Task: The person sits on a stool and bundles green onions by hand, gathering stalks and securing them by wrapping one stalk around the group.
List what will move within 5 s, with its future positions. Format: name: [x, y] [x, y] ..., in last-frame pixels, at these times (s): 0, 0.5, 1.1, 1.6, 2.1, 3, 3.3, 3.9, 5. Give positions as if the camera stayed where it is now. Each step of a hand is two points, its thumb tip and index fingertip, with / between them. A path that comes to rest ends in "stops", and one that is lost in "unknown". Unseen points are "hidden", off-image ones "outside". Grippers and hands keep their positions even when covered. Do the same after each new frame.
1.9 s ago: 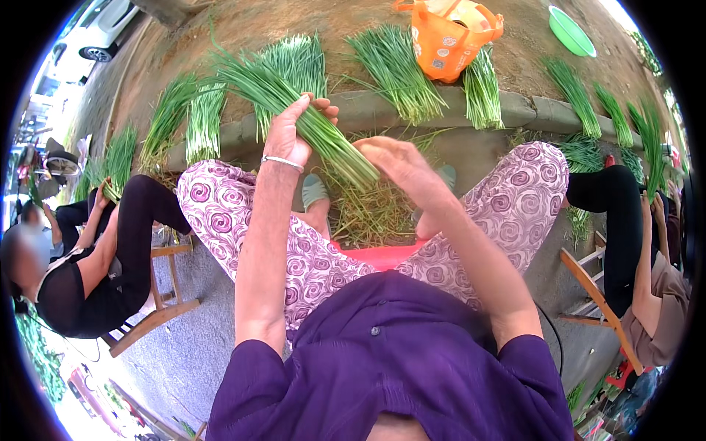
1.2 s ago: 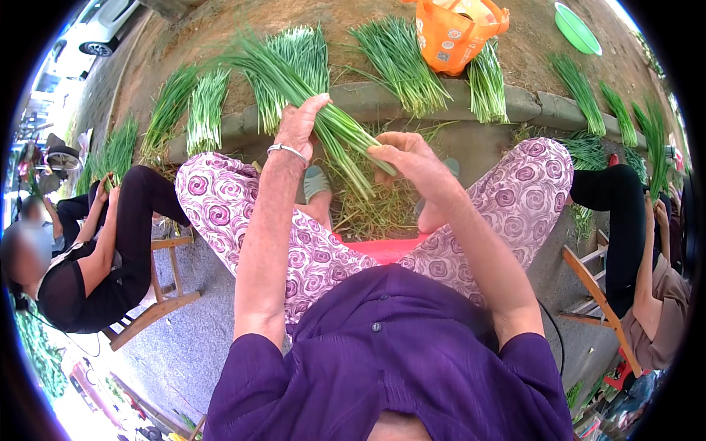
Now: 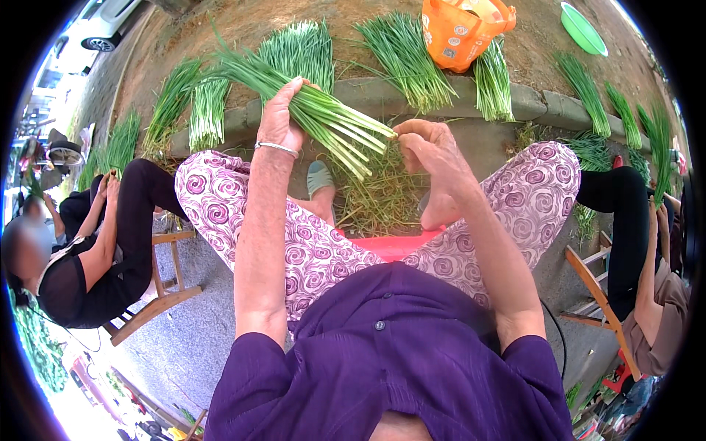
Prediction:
bunch of green onions with pale stems: [298, 101] [289, 97] [297, 95] [299, 95] [300, 84] [336, 97] [355, 104] [383, 110] [379, 111]
left hand: [297, 80]/[303, 81] [286, 78]/[292, 79] [299, 76]/[304, 77] [301, 76]/[311, 76] [328, 81]/[334, 81] [358, 110]/[367, 117] [371, 127]/[380, 135] [391, 153]/[395, 155] [390, 150]/[396, 153]
right hand: [407, 142]/[393, 144] [390, 142]/[386, 148] [385, 144]/[386, 150] [389, 147]/[385, 150] [383, 147]/[394, 142] [406, 148]/[404, 147] [414, 128]/[404, 124] [423, 100]/[412, 103] [464, 88]/[450, 85]

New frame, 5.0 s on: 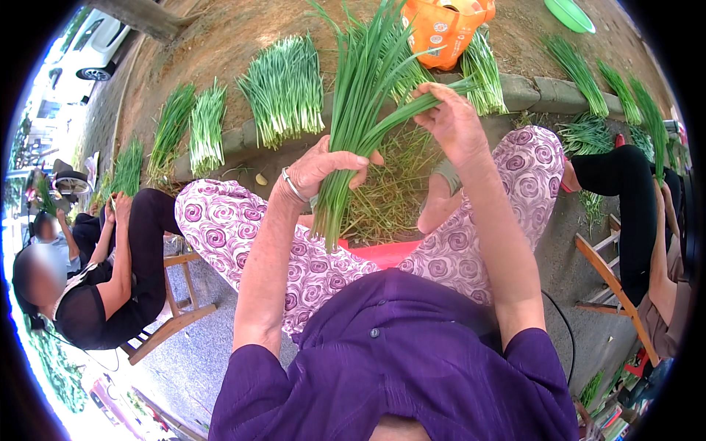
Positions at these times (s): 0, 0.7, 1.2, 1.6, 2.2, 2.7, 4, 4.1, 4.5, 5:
bunch of green onions with pale stems: [355, 123] [363, 124] [316, 114] [364, 108] [384, 116] [397, 123] [419, 142] [420, 143] [400, 138] [395, 132]
left hand: [367, 161]/[377, 163] [371, 164]/[377, 164] [340, 132]/[346, 130] [372, 154]/[377, 153] [380, 164]/[382, 164] [384, 170]/[386, 170] [390, 184]/[391, 184] stops
right hand: [439, 87]/[424, 87] [538, 82]/[533, 78] [496, 75]/[487, 74] [511, 57]/[498, 55] [485, 28]/[467, 25] [517, 24]/[500, 12] [522, 42]/[508, 38] [523, 43]/[510, 39] [519, 42]/[512, 36] [518, 40]/[511, 31]

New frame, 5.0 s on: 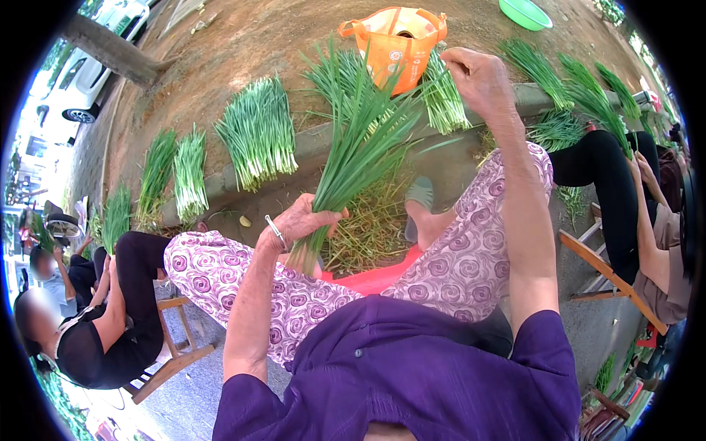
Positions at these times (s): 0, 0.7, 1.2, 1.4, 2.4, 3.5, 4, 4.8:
bunch of green onions with pale stems: [343, 171] [306, 160] [284, 162] [282, 160] [290, 169] [264, 172] [275, 172] [266, 171]
left hand: [342, 218]/[346, 217] [325, 191]/[332, 190] [303, 176]/[317, 174] [299, 177]/[315, 175] [305, 198]/[319, 200] [272, 173]/[289, 179] [287, 186]/[303, 190] [278, 184]/[292, 196]
right hand: [452, 61]/[445, 53] [452, 60]/[441, 57] [414, 115]/[403, 107] [406, 104]/[400, 99] [394, 91]/[385, 88] [399, 108]/[402, 112] [404, 82]/[407, 93] [391, 104]/[376, 97]

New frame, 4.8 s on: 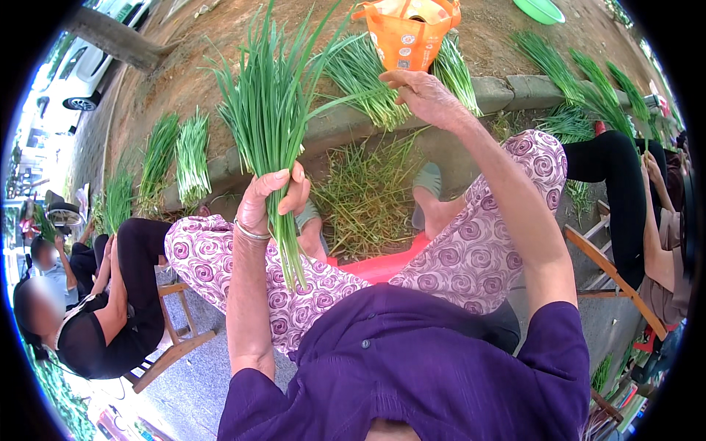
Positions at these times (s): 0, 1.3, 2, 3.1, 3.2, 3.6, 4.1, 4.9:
bunch of green onions with pale stems: [269, 154] [241, 171] [178, 194] [220, 145] [222, 139] [229, 121] [254, 97] [249, 66]
left hand: [281, 168]/[296, 181] [271, 162]/[285, 176] [182, 170]/[189, 165] [256, 116]/[262, 119] [260, 116]/[265, 119] [270, 118]/[274, 121] [277, 114]/[281, 121] [200, 92]/[217, 84]
right hand: [402, 88]/[386, 80] [415, 54]/[410, 69] [373, 128]/[374, 130] [262, 178]/[266, 180] [260, 177]/[264, 180] [268, 171]/[275, 176] [269, 159]/[274, 174] [282, 62]/[282, 72]

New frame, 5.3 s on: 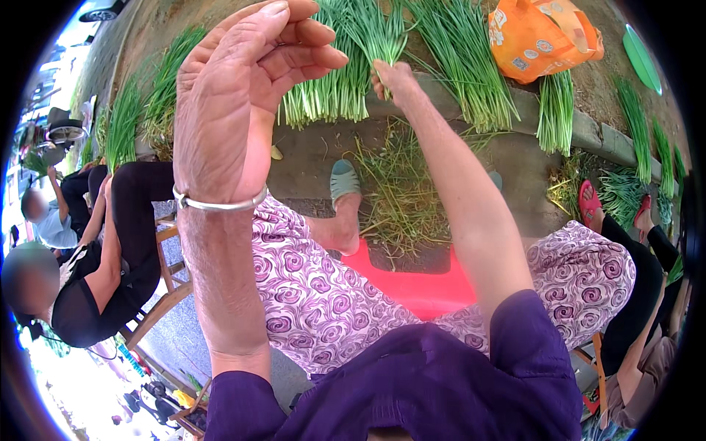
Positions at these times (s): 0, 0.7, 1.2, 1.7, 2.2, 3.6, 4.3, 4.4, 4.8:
bunch of green onions with pale stems: [378, 31] [401, 57] stops
bunch of leafy green onions: hidden hidden hidden hidden [489, 60] [489, 60] [494, 57] [499, 53] [519, 40]
left hand: [252, 21]/[296, 10] [292, 17]/[344, 20] [321, 14]/[361, 21] [364, 29]/[394, 37] [386, 41]/[407, 50] [432, 77]/[437, 85] [445, 84]/[442, 89] [448, 85]/[445, 89] [448, 78]/[443, 83]
right hand: [371, 60]/[373, 72] [383, 90]/[379, 100] [377, 109]/[373, 113] [498, 81]/[500, 84] [486, 93]/[496, 93] [484, 99]/[500, 98] [491, 85]/[499, 92] [495, 79]/[502, 86] [512, 55]/[521, 68]

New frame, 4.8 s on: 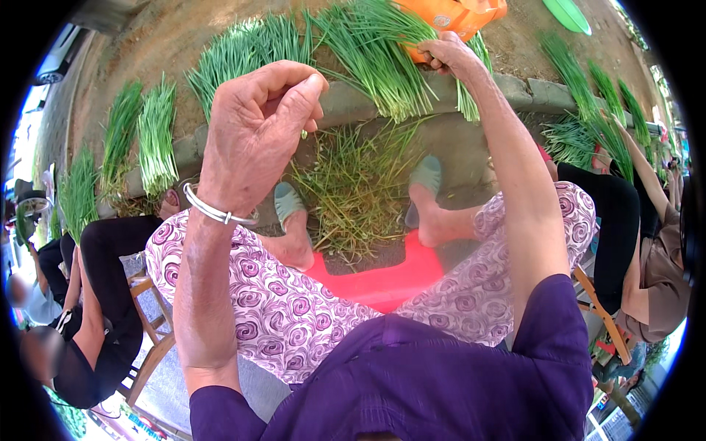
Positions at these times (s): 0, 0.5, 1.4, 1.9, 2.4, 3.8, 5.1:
bunch of leafy green onions: [399, 26] [444, 26] [396, 278] [317, 223] [327, 236] [384, 279] [428, 284]
left hand: [319, 81]/[324, 87] [357, 106]/[366, 116] [360, 160]/[394, 157] [312, 130]/[328, 106] [350, 144]/[346, 111] [376, 163]/[387, 146] [362, 160]/[382, 140]
right hand: [417, 44]/[428, 54] [437, 48]/[425, 58] [374, 212]/[355, 227] [393, 183]/[347, 204] [427, 152]/[373, 157] [350, 233]/[344, 244] [403, 199]/[384, 216]

